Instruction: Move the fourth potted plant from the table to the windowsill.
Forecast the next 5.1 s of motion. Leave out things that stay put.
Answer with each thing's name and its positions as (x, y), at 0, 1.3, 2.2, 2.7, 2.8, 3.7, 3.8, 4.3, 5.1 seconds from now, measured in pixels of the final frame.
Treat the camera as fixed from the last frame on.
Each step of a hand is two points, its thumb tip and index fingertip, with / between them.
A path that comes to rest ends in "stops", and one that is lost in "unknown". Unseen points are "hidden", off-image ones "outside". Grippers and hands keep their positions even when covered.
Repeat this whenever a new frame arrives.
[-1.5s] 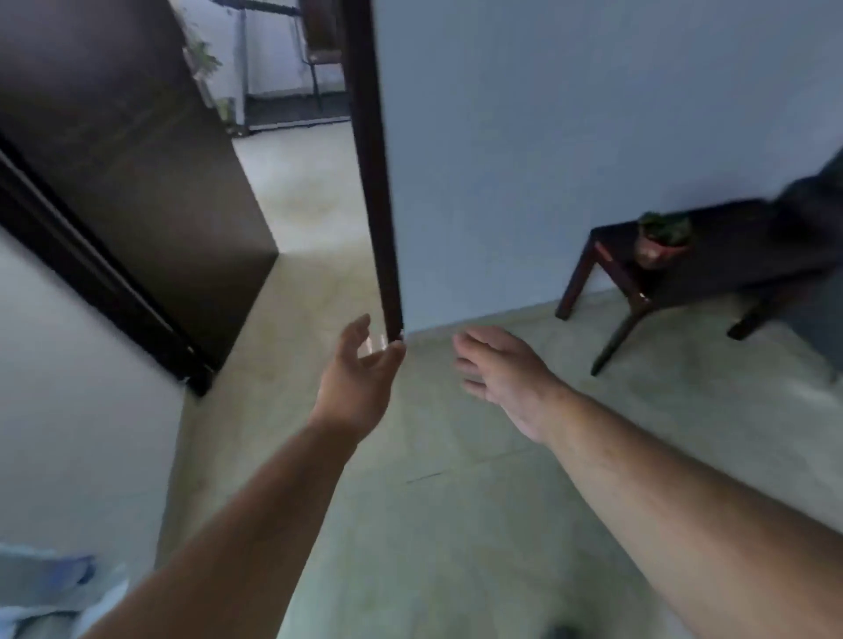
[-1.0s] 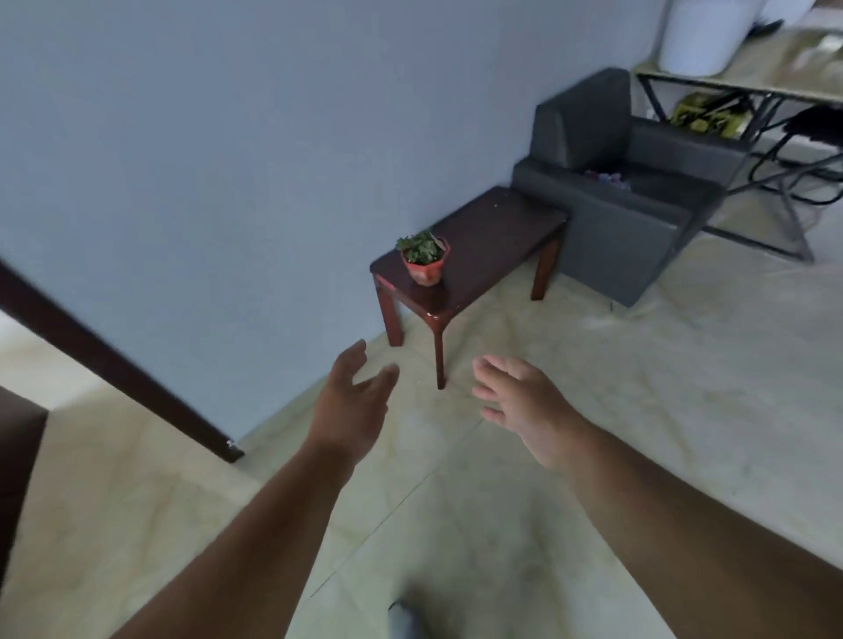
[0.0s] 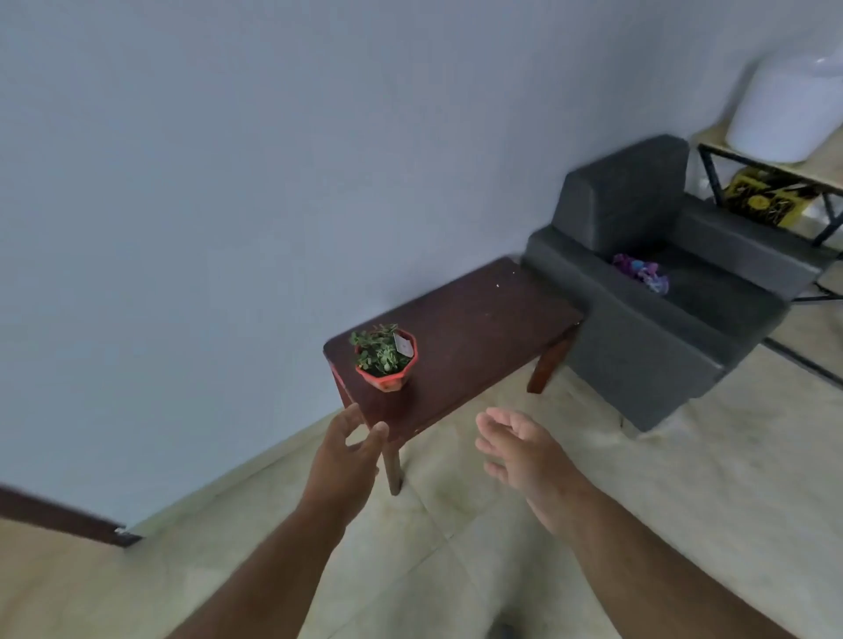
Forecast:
succulent in red octagonal pot: (386, 358) (385, 357) (354, 336) (187, 424) (96, 518) hidden hidden hidden hidden
left hand: (381, 422)/(368, 403) (380, 376)/(362, 370) (358, 352)/(338, 341) (223, 429)/(154, 446) (137, 542)/(48, 578) unknown
right hand: (481, 415)/(486, 408) (394, 368)/(402, 351) (373, 348)/(369, 324) (242, 411)/(207, 382) (162, 507)/(111, 473) unknown

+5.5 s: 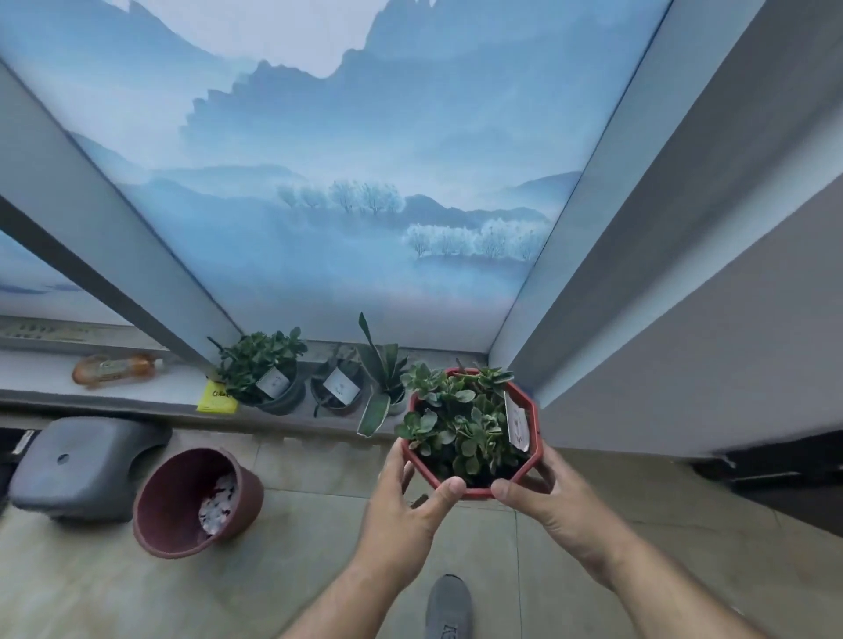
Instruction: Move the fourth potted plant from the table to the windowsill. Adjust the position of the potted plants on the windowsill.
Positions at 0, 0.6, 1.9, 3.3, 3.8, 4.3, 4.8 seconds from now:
succulent in red octagonal pot: (470, 431) (455, 406) (458, 395) stops
left hand: (467, 481)/(412, 426) (449, 430)/(433, 408) (328, 457)/(317, 439) (239, 390)/(239, 383) (228, 391)/(232, 379) stops
right hand: (489, 490)/(502, 430) (461, 432)/(467, 406) (404, 425)/(404, 426) (286, 379)/(278, 377) (285, 382)/(286, 380) (283, 388)/(282, 384) (276, 390)/(277, 388)

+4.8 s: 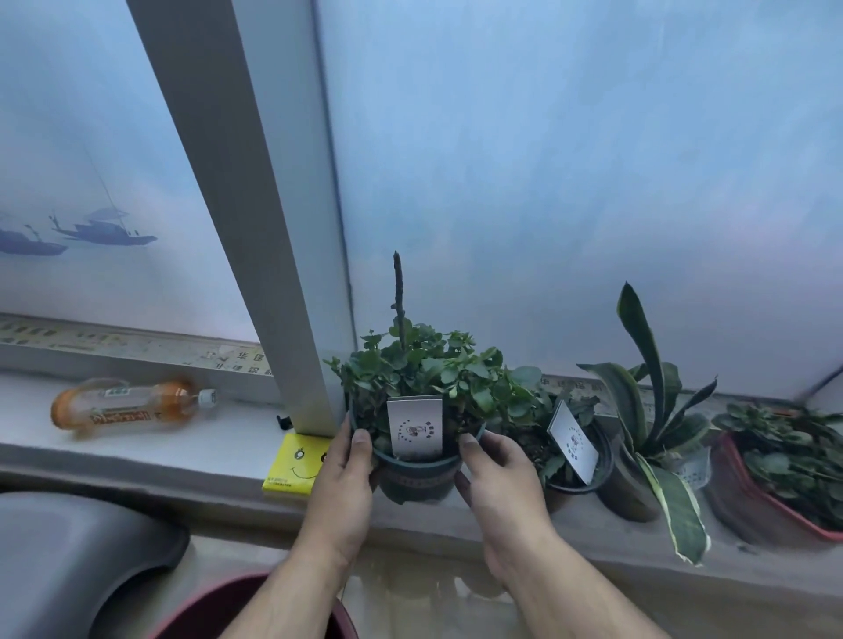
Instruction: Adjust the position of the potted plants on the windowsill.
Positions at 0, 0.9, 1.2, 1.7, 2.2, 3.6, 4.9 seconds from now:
leafy plant in teal pot: (419, 419) (401, 418) stops
small plant in round brown pot: (569, 448) (558, 452) (559, 449) (556, 450) (552, 450) stops
snake plant in pale pot: (651, 455) (651, 455) (651, 455) (651, 455) (651, 455) (651, 455) (666, 467)
left hand: (360, 429)/(364, 408) (513, 446)/(518, 443) (503, 433)/(520, 435) (537, 463)/(519, 442) (525, 448)/(528, 440) (638, 531)/(623, 510) (660, 485)/(642, 465)
right hand: (460, 435)/(458, 434) (616, 468)/(601, 459) (597, 490)/(609, 500) (594, 474)/(577, 481) (588, 471)/(573, 484) (717, 485)/(701, 483) (703, 481)/(689, 466)

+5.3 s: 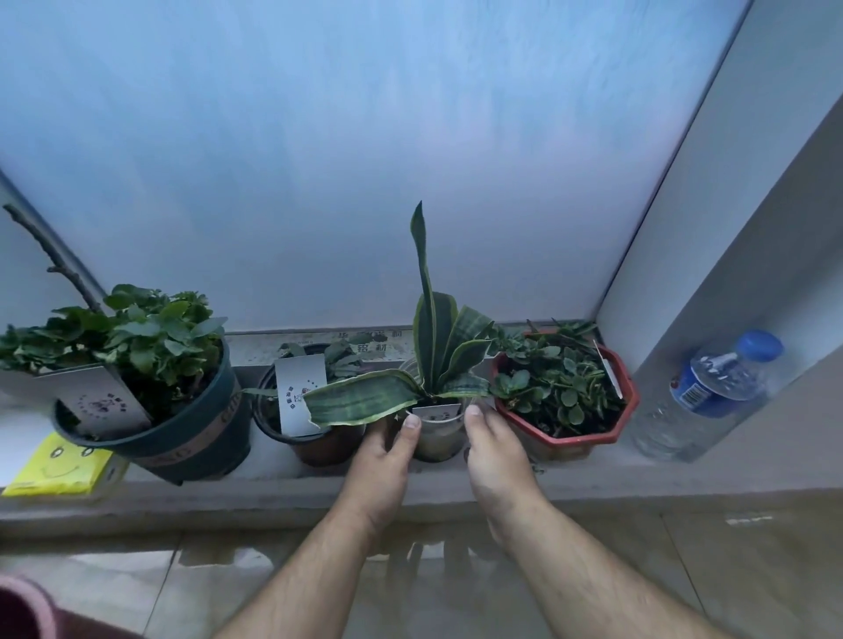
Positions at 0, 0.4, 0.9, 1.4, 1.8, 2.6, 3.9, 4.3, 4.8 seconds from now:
succulent in red octagonal pot: (564, 391) (564, 391) (564, 391) (556, 393) (560, 388) (563, 392) (533, 398) stops
left hand: (416, 412)/(417, 400) (415, 427)/(399, 411) (530, 434)/(526, 430) (526, 400)/(516, 394) (547, 416)/(535, 411) (513, 387)/(531, 416) outside outside (45, 458)/(66, 385)
right hand: (467, 402)/(460, 398) (465, 414)/(474, 400) (595, 441)/(585, 488) (621, 420)/(611, 418) (637, 405)/(611, 401) (616, 423)/(608, 422) (142, 493)/(158, 468) (135, 424)/(159, 398) (89, 426)/(122, 387)

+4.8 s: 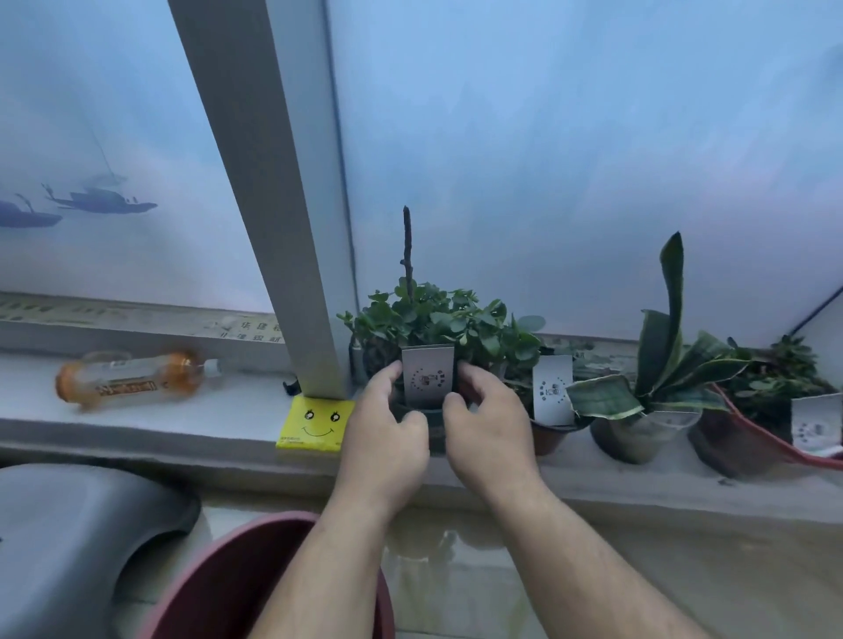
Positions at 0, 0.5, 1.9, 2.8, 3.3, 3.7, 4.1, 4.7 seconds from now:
left hand: (410, 418)/(407, 360) (408, 424)/(422, 364) (489, 441)/(500, 416) (563, 432)/(575, 384) (563, 429)/(556, 371) (557, 429)/(550, 374) (545, 428)/(531, 377) (541, 432)/(508, 394)
right hand: (451, 396)/(443, 366) (443, 400)/(420, 375) (523, 415)/(517, 395) (601, 378)/(577, 388) (587, 379)/(588, 397) (576, 382)/(572, 397) (590, 386)/(582, 401) (651, 422)/(643, 417)

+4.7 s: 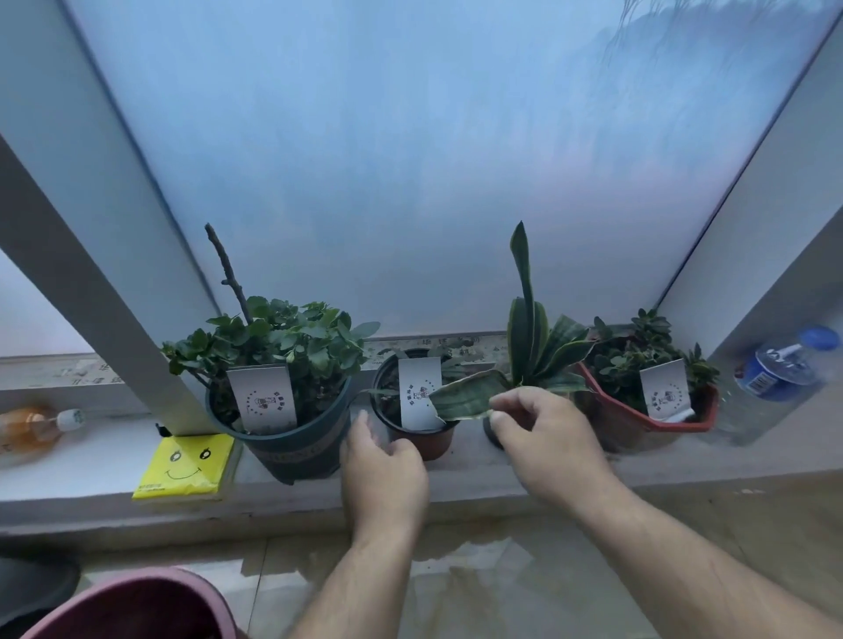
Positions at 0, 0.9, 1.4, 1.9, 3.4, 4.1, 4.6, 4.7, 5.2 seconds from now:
left hand: (395, 439)/(366, 403) (500, 402)/(481, 365) (531, 395)/(521, 387) (532, 391)/(529, 392) (507, 398)/(508, 379) (640, 369)/(631, 356) (658, 366)/(661, 369) (667, 362)/(676, 370) (655, 362)/(667, 370)
right hand: (494, 413)/(487, 409) (596, 389)/(584, 383) (587, 381)/(574, 381) (564, 387)/(554, 391) (577, 389)/(568, 390) (731, 360)/(713, 353) (701, 379)/(706, 376) (699, 381)/(708, 376) (699, 375)/(701, 384)

